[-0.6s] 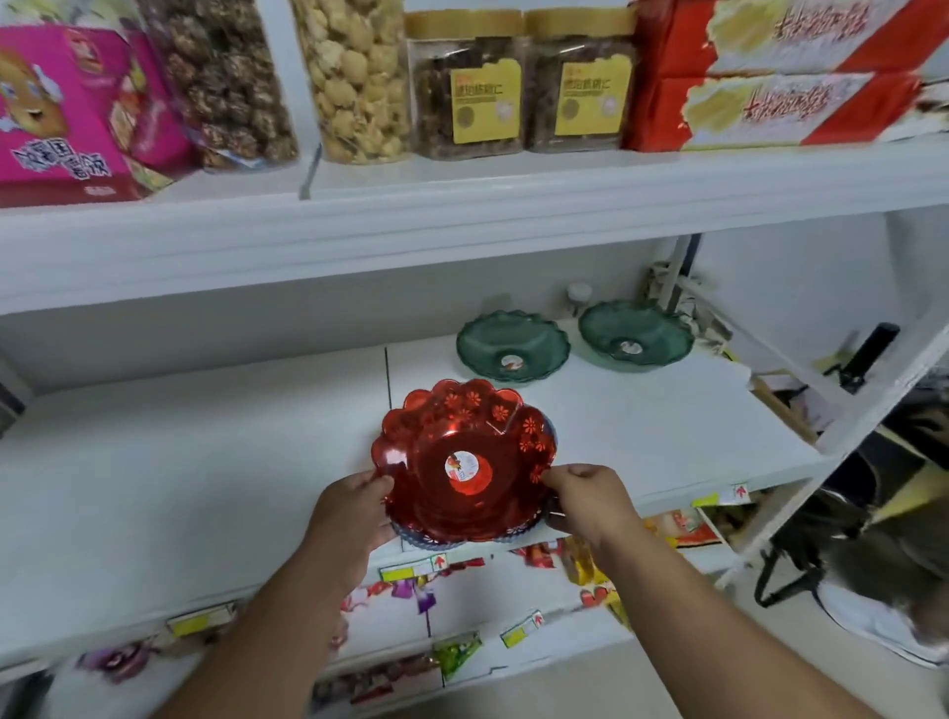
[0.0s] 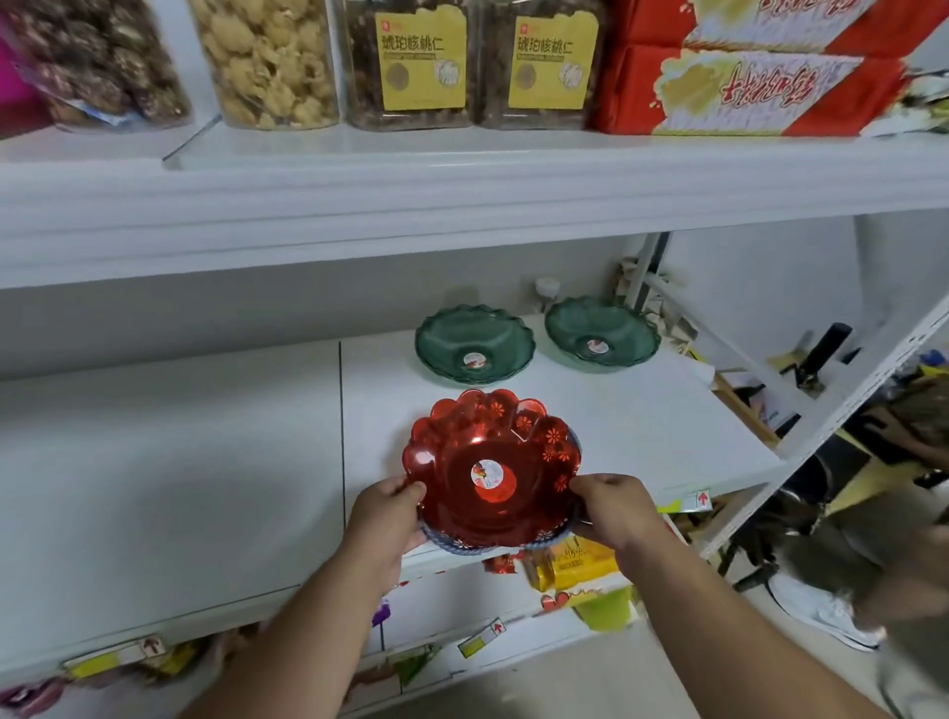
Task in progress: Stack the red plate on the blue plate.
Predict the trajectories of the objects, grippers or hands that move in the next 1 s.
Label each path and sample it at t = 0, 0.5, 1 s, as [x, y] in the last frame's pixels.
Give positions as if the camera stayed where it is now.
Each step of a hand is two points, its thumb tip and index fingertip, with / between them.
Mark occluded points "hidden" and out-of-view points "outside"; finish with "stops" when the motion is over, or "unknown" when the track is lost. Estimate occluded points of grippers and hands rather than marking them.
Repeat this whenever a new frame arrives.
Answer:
red scalloped plate stacked with blue plate: [492, 470] [518, 454] [522, 447]
left hand: [423, 490]/[432, 479] [457, 471]/[463, 464] [466, 468]/[469, 463]
right hand: [570, 490]/[570, 497] [590, 470]/[582, 477] [592, 458]/[581, 459]

